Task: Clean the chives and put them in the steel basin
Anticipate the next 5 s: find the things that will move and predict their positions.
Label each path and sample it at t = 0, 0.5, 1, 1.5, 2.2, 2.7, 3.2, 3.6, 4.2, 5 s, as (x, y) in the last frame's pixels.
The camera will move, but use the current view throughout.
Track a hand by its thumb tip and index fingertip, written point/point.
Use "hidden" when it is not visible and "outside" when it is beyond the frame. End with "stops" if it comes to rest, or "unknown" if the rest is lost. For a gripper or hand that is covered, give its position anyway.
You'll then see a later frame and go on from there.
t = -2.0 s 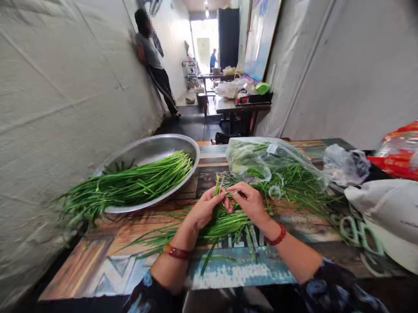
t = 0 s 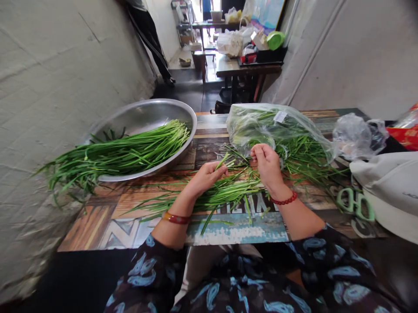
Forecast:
right hand: (254, 147)/(249, 154) (233, 165)/(233, 169) (242, 154)/(242, 157) (232, 162)/(232, 167) (232, 162)/(232, 159) (237, 161)/(233, 166) (238, 162)/(233, 165) (234, 164)/(231, 164) (236, 165)/(235, 160) (238, 158)/(235, 162)

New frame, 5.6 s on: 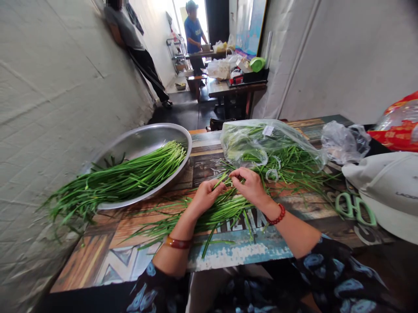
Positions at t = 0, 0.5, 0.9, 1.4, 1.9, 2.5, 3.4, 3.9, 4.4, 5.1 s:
right hand: (234, 177)/(230, 179) (236, 177)/(230, 179) (242, 169)/(238, 172) (232, 176)/(231, 181) (240, 176)/(237, 181) (230, 179)/(230, 180) (227, 181)/(225, 184) (227, 180)/(226, 183) (228, 179)/(228, 182) (225, 182)/(225, 180)

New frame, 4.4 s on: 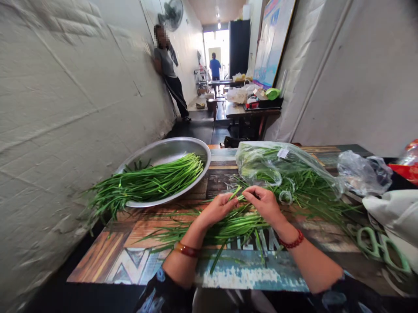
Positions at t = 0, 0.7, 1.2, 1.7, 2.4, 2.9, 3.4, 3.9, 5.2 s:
small bunch of green chives: (223, 205) (226, 208) (225, 204) (226, 204) (228, 205) (225, 204) (234, 177) (245, 176) (156, 164)
left hand: (243, 198)/(237, 208) (245, 202)/(239, 212) (243, 199)/(237, 209) (244, 197)/(239, 206) (245, 202)/(242, 208) (238, 200)/(236, 204) (210, 192)/(214, 190) (202, 179)/(204, 172) (175, 153)/(176, 153)
right hand: (244, 191)/(243, 195) (241, 194)/(240, 192) (253, 183)/(252, 194) (241, 193)/(239, 191) (239, 195)/(236, 187) (244, 188)/(244, 187) (283, 169)/(282, 167) (286, 170)/(283, 168) (238, 203)/(233, 200)

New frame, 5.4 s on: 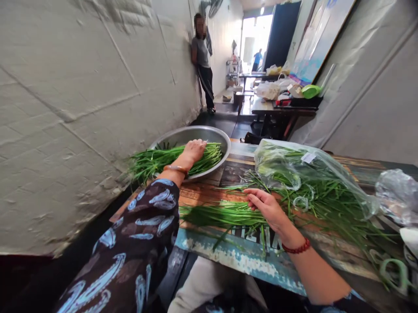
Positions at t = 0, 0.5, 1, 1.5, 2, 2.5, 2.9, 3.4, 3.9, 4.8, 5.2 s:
small bunch of green chives: hidden hidden hidden (239, 186) (244, 191) (254, 181) (263, 196) (257, 217) (261, 214) (273, 186) (244, 213)
left hand: (203, 147)/(205, 147) (237, 168)/(240, 164) (244, 203)/(243, 204) (250, 186)/(247, 184) (248, 191)/(251, 190) (231, 187)/(237, 177) (241, 190)/(245, 182) (241, 189)/(239, 191) (248, 185)/(245, 188) (234, 175)/(235, 177) (252, 187)/(250, 192)
right hand: (248, 196)/(244, 193) (274, 181)/(268, 179) (277, 178)/(271, 178) (275, 177)/(271, 177) (267, 182)/(263, 181) (294, 174)/(292, 175) (300, 172)/(299, 174) (261, 185)/(260, 192) (261, 186)/(259, 189) (307, 173)/(307, 177) (255, 187)/(254, 190)

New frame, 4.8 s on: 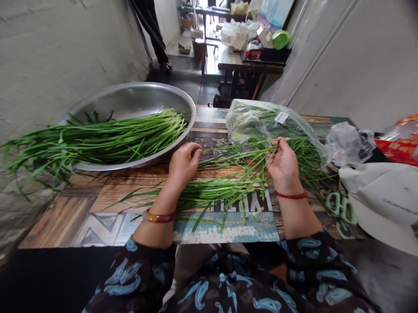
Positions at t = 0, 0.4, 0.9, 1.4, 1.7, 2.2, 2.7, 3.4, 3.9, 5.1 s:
small bunch of green chives: (245, 155) (219, 193) (214, 190) (209, 189) (208, 190) (195, 179) (199, 176) stops
left hand: (200, 151)/(203, 153) (224, 162)/(222, 168) (226, 160)/(220, 168) (232, 166)/(225, 172) (230, 164)/(225, 169) (213, 158)/(211, 164) (216, 161)/(209, 166) (225, 167)/(221, 172) (224, 165)/(221, 171) (228, 167)/(222, 174)
right hand: (279, 136)/(278, 140) (227, 161)/(227, 164) (225, 165)/(227, 165) (229, 160)/(227, 161) (228, 160)/(230, 159) (249, 147)/(243, 152) (237, 171)/(236, 172) (233, 162)/(231, 164) (233, 160)/(230, 157) (230, 163)/(230, 166)

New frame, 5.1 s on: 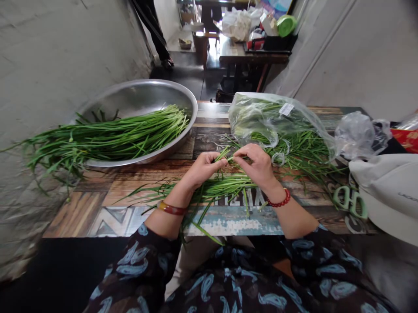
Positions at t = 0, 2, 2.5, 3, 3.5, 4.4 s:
small bunch of green chives: (205, 172) (181, 162) (204, 168) (201, 165) (207, 171) (207, 172)
left hand: (231, 161)/(225, 169) (188, 134)/(189, 137) (224, 157)/(218, 165) (221, 154)/(217, 160) (231, 163)/(228, 165) (233, 163)/(228, 168)
right hand: (233, 157)/(233, 160) (240, 172)/(240, 175) (241, 157)/(238, 158) (240, 173)/(240, 175) (237, 160)/(232, 162) (236, 157)/(233, 156)

